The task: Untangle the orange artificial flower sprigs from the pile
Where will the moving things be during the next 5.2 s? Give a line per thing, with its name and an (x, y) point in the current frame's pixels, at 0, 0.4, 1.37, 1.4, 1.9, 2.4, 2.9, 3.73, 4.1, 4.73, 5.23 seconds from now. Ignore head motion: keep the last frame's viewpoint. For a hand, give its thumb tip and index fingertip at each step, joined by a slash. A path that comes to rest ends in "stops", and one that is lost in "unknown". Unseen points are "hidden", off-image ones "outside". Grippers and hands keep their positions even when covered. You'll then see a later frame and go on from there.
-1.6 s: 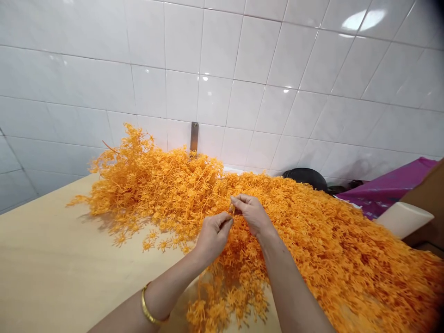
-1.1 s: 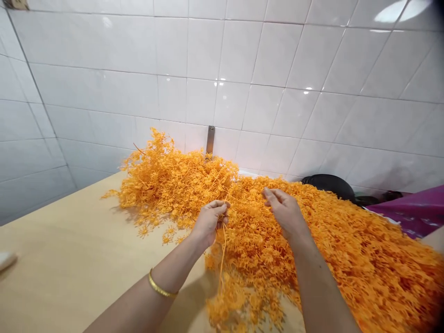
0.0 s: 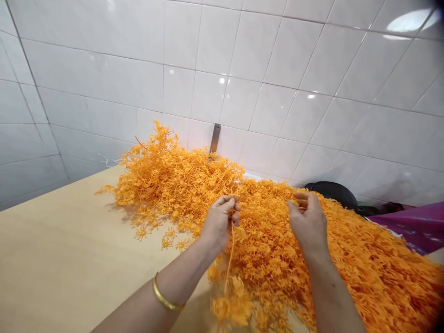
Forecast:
orange artificial flower sprig: (230, 261) (234, 253) (232, 243) (232, 243) (238, 252) (232, 257) (232, 258) (227, 247) (233, 248) (233, 248) (224, 253)
left hand: (240, 202)/(240, 203) (231, 200)/(231, 198) (236, 201)/(232, 203) (237, 202)/(233, 204) (253, 212)/(251, 225) (240, 208)/(239, 216) (246, 211)/(239, 221) (228, 202)/(229, 202) (228, 194)/(236, 202) (241, 205)/(235, 210) (246, 205)/(235, 212)
right hand: (290, 200)/(291, 201) (241, 221)/(245, 227) (238, 213)/(232, 217) (243, 209)/(238, 213) (257, 201)/(258, 212) (266, 200)/(262, 205) (250, 204)/(259, 221) (244, 212)/(244, 210) (238, 216)/(232, 217) (241, 208)/(242, 212) (291, 198)/(287, 208)

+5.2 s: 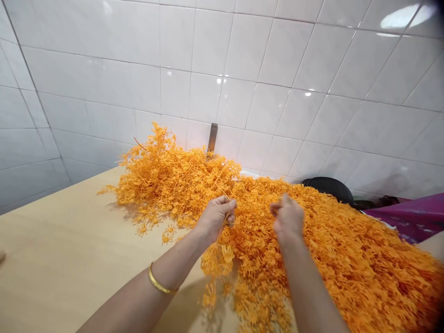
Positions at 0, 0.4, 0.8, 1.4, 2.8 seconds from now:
orange artificial flower sprig: (219, 245) (210, 229) (205, 220) (212, 227) (234, 238)
left hand: (240, 201)/(230, 208) (217, 185)/(214, 192) (203, 168)/(202, 174) (220, 178)/(216, 184) (247, 211)/(241, 222)
right hand: (283, 194)/(280, 203) (249, 204)/(247, 192) (240, 213)/(237, 211) (216, 227)/(214, 225) (251, 199)/(254, 211)

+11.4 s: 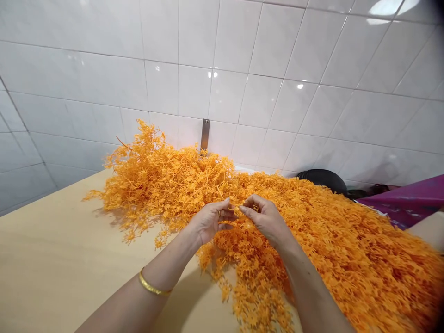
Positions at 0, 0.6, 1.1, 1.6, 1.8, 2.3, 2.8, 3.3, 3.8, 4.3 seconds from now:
orange artificial flower sprig: (229, 229) (227, 225) (229, 224) (228, 227) (233, 229) (226, 225) (221, 222) (226, 223) (211, 223) (228, 226)
left hand: (231, 202)/(232, 207) (226, 197)/(226, 199) (231, 206)/(229, 203) (240, 213)/(235, 214) (246, 217)/(239, 221) (236, 205)/(232, 210) (230, 195)/(231, 205) (232, 197)/(233, 206) (208, 187)/(213, 194) (225, 190)/(236, 195)
right hand: (240, 206)/(246, 212) (248, 202)/(249, 199) (246, 208)/(248, 210) (241, 205)/(237, 205) (242, 202)/(248, 206) (260, 191)/(262, 202) (292, 186)/(296, 192) (237, 200)/(240, 211) (261, 203)/(270, 218) (234, 203)/(233, 212)

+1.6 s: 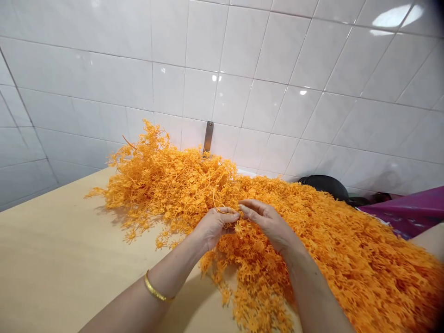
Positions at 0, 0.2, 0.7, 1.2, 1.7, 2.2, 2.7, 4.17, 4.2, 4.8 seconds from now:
orange artificial flower sprig: (230, 229) (235, 232) (229, 228) (224, 225) (229, 226) (213, 224) (231, 229) (232, 232) (231, 232) (225, 231)
left hand: (243, 216)/(238, 217) (249, 220)/(242, 224) (239, 208)/(235, 213) (233, 197)/(234, 207) (236, 199)/(236, 209) (211, 188)/(216, 196) (228, 193)/(239, 198) (236, 201)/(236, 212) (237, 201)/(236, 212) (230, 199)/(227, 214)
right hand: (244, 208)/(240, 208) (245, 205)/(250, 209) (264, 195)/(265, 205) (296, 191)/(299, 197) (241, 203)/(243, 214) (266, 206)/(275, 222) (238, 206)/(236, 215) (240, 212)/(238, 208) (240, 212)/(239, 212) (223, 231)/(235, 245)

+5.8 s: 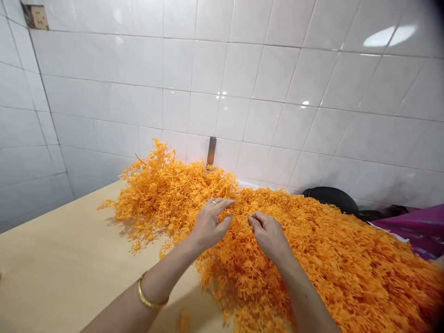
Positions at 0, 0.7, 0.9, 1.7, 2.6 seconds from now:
orange artificial flower sprig: (237, 227) (335, 211) (354, 210) (335, 196) (220, 218)
left hand: (232, 215)/(238, 206) (212, 196)/(210, 206) (211, 203)/(209, 204) (279, 233)/(281, 253) (234, 202)/(240, 206)
right hand: (249, 215)/(258, 228) (356, 196)/(348, 206) (381, 208)/(386, 214) (350, 198)/(341, 204) (262, 216)/(256, 221)

